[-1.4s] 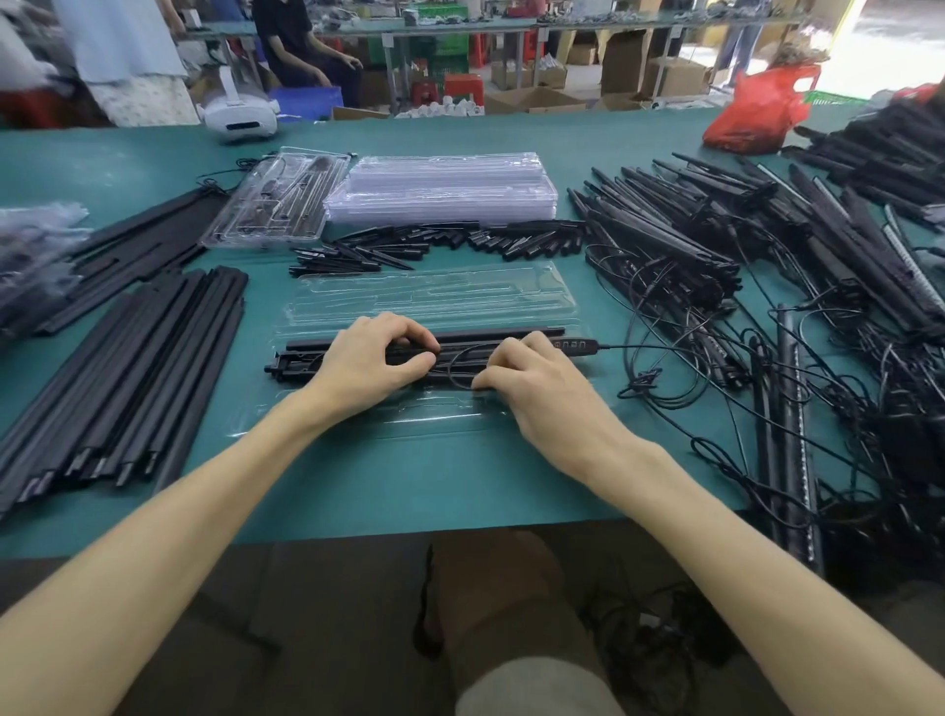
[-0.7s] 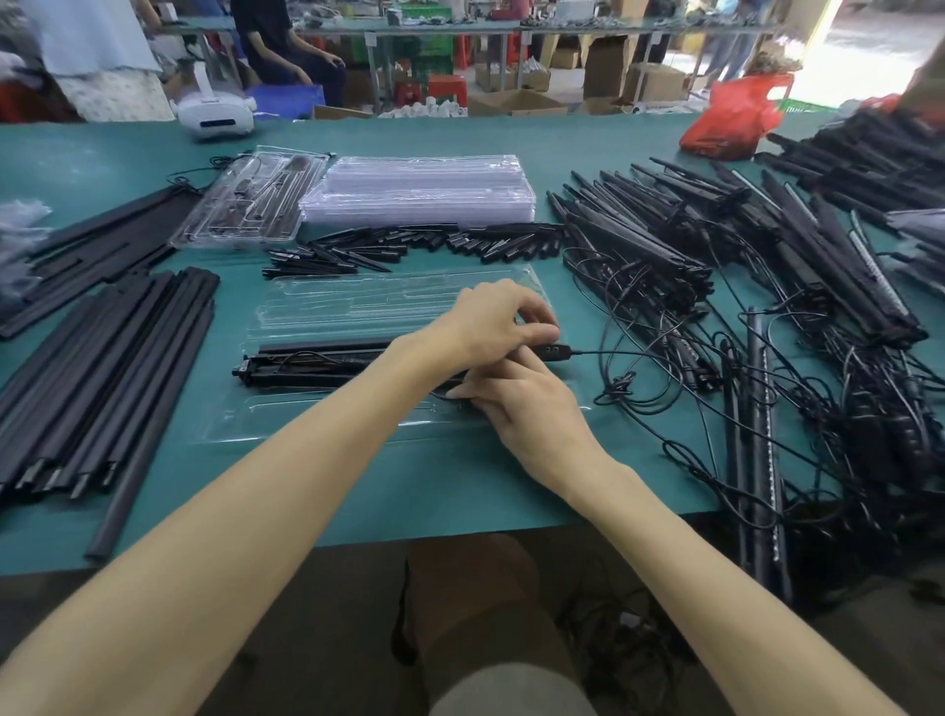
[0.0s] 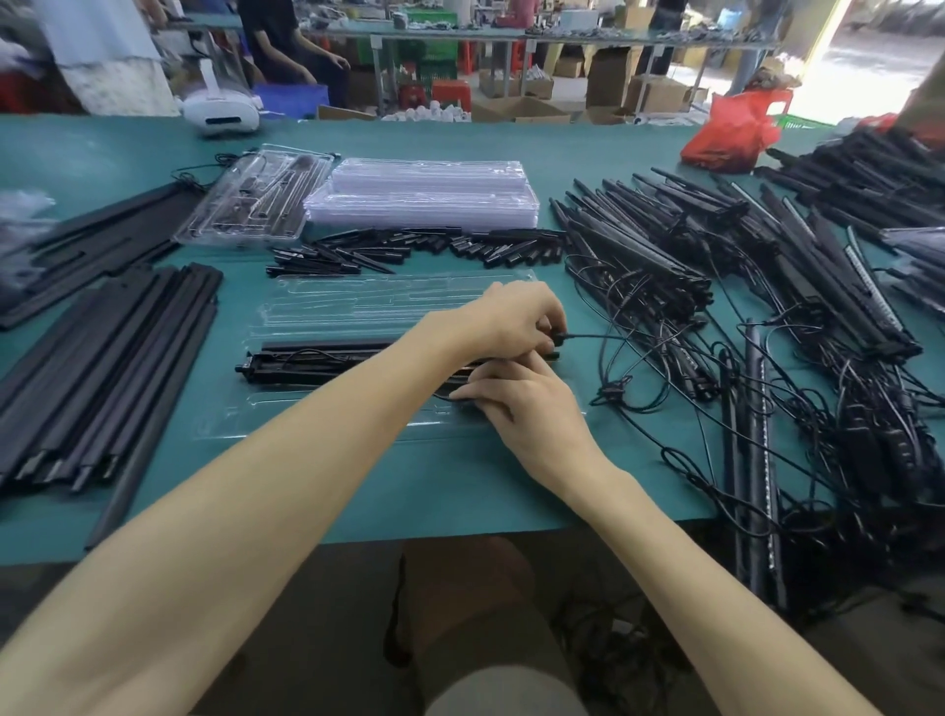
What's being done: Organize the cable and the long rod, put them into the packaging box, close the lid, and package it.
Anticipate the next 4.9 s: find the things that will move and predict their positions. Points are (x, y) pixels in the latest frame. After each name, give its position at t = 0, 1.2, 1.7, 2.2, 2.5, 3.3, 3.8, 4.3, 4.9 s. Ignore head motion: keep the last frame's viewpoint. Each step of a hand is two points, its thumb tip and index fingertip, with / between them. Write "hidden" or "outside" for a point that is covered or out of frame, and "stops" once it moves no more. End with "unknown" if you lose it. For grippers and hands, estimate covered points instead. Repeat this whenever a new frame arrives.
black USB cable with inline controller: (549, 340) (356, 321) (381, 363) (389, 374) (383, 376) (401, 392) (424, 408) stops
left hand: (550, 345)/(561, 333) (307, 282)/(311, 296) (343, 346)/(298, 391) (359, 384)/(363, 380) (335, 401)/(348, 385) (396, 417)/(392, 383) (424, 422)/(414, 398) (414, 410)/(418, 403) (410, 416)/(410, 405)
right hand: (478, 394)/(457, 393) (480, 393)/(457, 390) (530, 371)/(508, 352) (540, 350)/(510, 353) (530, 363)/(520, 356) (539, 368)/(526, 355) (534, 370)/(530, 354) (533, 373)/(527, 357) (532, 376)/(523, 360)

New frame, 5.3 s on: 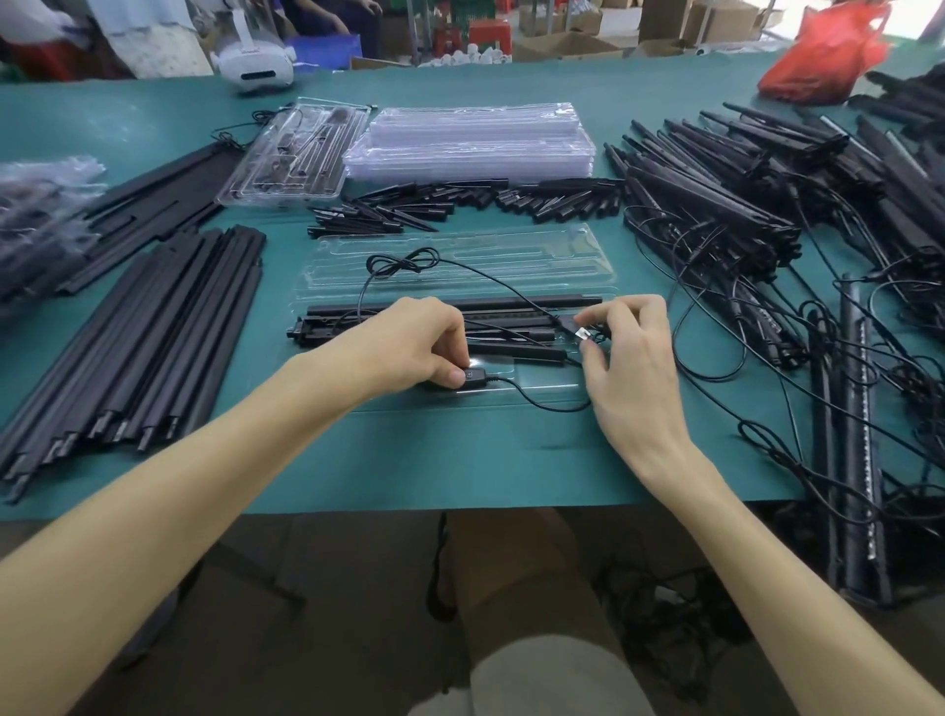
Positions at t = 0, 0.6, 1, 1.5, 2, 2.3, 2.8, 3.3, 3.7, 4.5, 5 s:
black USB cable with inline controller: (472, 378) (474, 375) (470, 375) (471, 379) (487, 345) (495, 339) stops
left hand: (457, 380)/(459, 367) (467, 380)/(463, 366) (460, 379)/(458, 364) (446, 375)/(451, 365) (555, 404)/(552, 386) (553, 361)/(542, 359) (562, 378)/(543, 365) (553, 374)/(548, 373) (567, 351)/(552, 352) (622, 404)/(550, 375) (622, 390)/(552, 374)
right hand: (596, 337)/(584, 322) (598, 336)/(587, 323) (597, 335)/(586, 324) (595, 335)/(584, 328) (597, 332)/(593, 321) (632, 321)/(625, 301) (639, 307)/(630, 300) (579, 310)/(576, 311) (580, 326)/(579, 310) (607, 320)/(614, 306) (616, 314)/(627, 301)

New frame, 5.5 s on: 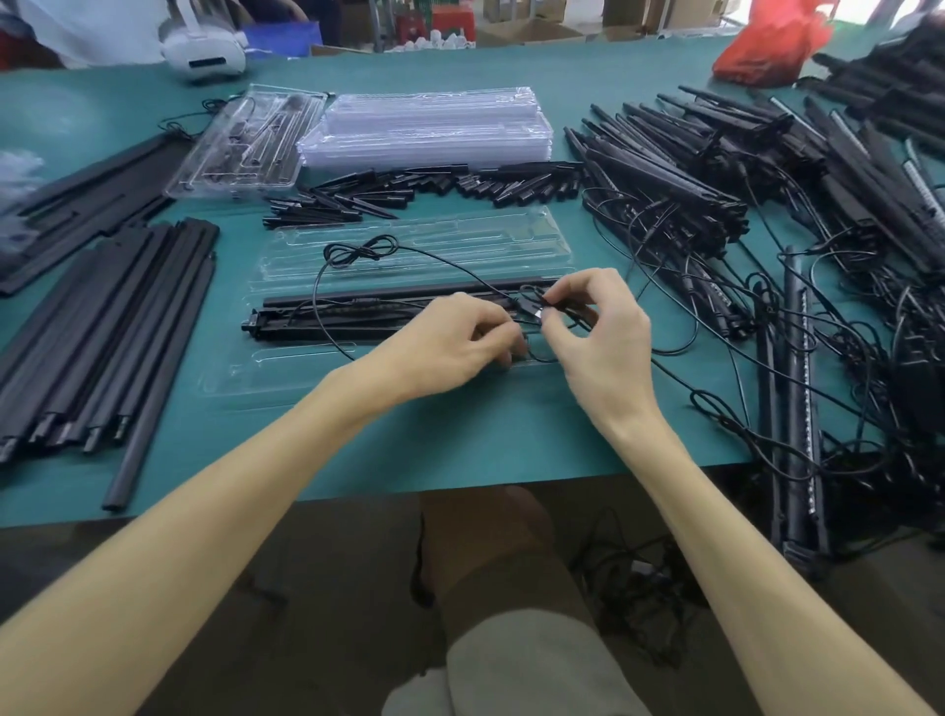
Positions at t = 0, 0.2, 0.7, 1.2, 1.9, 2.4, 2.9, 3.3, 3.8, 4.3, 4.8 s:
left hand: (518, 330)/(520, 351) (562, 380)/(516, 362) (561, 350)/(517, 357) (504, 359)/(506, 335) (499, 350)/(492, 326) (504, 347)/(497, 342) (488, 341)/(492, 344) (488, 349)/(491, 344) (486, 333)/(495, 331) (480, 334)/(488, 329) (502, 346)/(496, 329)
right hand: (551, 310)/(553, 300) (545, 309)/(549, 302) (561, 297)/(561, 290) (544, 312)/(538, 304) (514, 332)/(515, 326) (509, 332)/(513, 323) (503, 334)/(511, 336) (503, 341)/(511, 335) (500, 348)/(512, 342) (502, 343)/(509, 343) (498, 345)/(504, 328)

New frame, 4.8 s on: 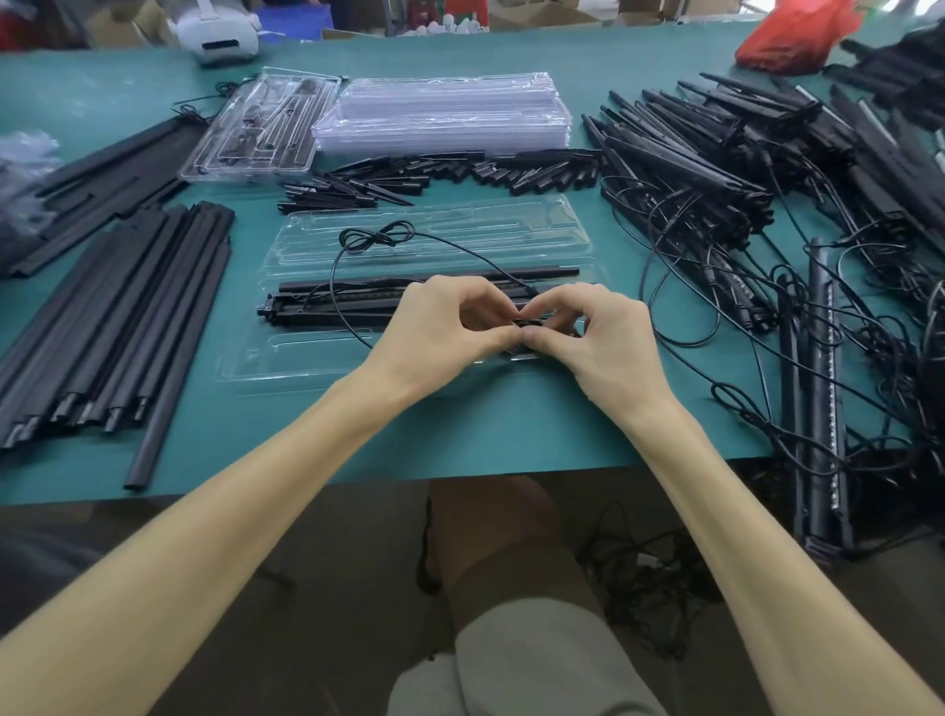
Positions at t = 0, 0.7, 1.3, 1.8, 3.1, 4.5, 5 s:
black USB cable with inline controller: (461, 322) (463, 319) (434, 348) (434, 350) (443, 342) (430, 349) (431, 351)
left hand: (523, 336)/(516, 318) (523, 346)/(529, 330) (397, 271)/(407, 257) (396, 297)/(416, 298) (529, 255)/(517, 248) (223, 339)/(199, 300) (312, 317)/(327, 297)
right hand: (518, 334)/(525, 317) (527, 328)/(535, 302) (525, 325)/(536, 295) (525, 326)/(536, 299) (527, 324)/(535, 319) stops

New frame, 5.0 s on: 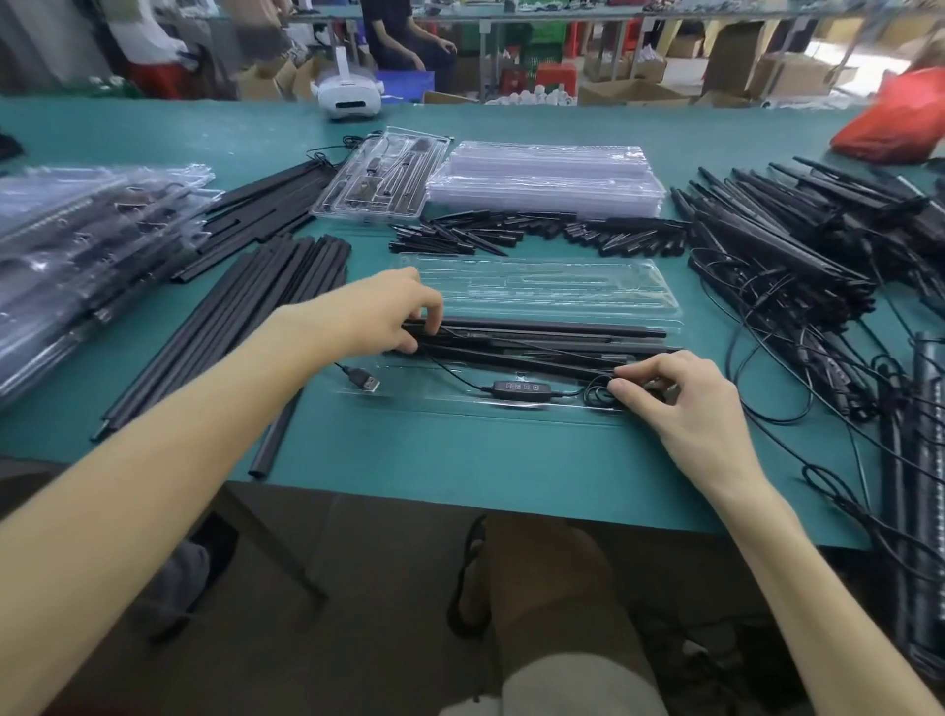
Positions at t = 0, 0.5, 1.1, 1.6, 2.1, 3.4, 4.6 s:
clear plastic clamshell box: (520, 335) (520, 335) (520, 335) (520, 335) (520, 335) (526, 332) (526, 308)
left hand: (412, 345)/(426, 329) (411, 350)/(395, 338) (392, 341)/(360, 339) (381, 395)/(353, 377) (275, 301)/(281, 270) (385, 291)/(379, 289) (326, 194)/(395, 257)

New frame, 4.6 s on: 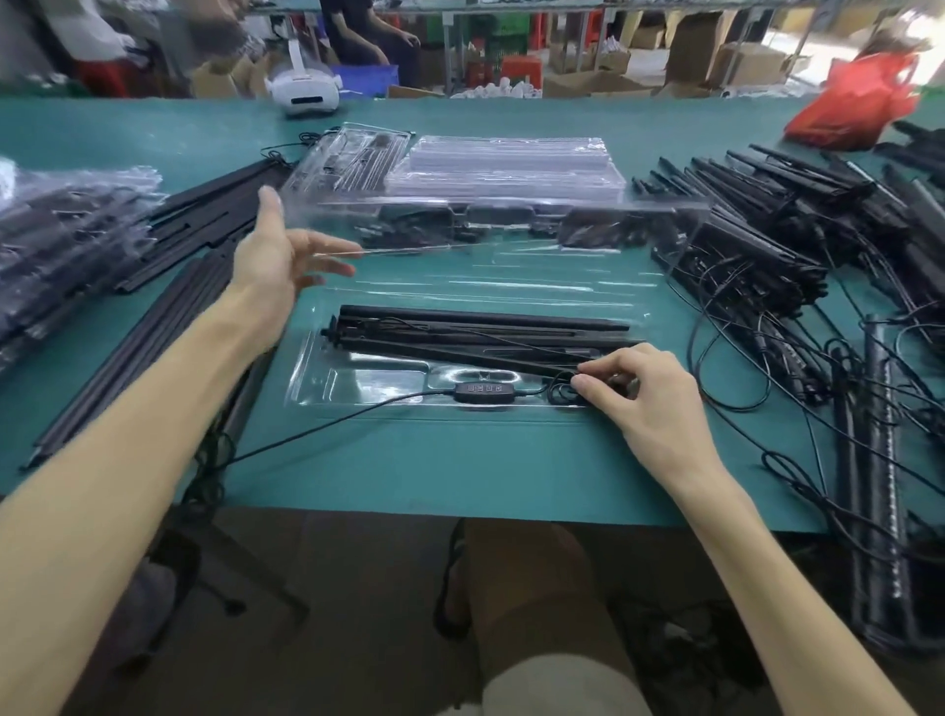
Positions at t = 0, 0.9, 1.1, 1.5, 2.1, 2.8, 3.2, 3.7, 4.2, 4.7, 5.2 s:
clear plastic clamshell box: (487, 307) (480, 323) (483, 323) (481, 329) (495, 348) stops
left hand: (270, 195)/(350, 259) (425, 297)/(448, 289) (386, 327)/(441, 295) (398, 343)/(424, 355) (404, 373)/(449, 343) (474, 385)/(458, 324) (482, 396)/(463, 334) (478, 400)/(465, 324) (480, 390)/(448, 313) stops
right hand: (576, 378)/(581, 373) (575, 377)/(580, 372) (576, 378)/(580, 373) (575, 377)/(579, 373) (574, 373)/(577, 362) (584, 384)/(580, 372) (603, 428)/(595, 381) (589, 382)/(601, 353) (577, 380)/(591, 351) (555, 400)/(590, 351) (505, 386)/(527, 331)

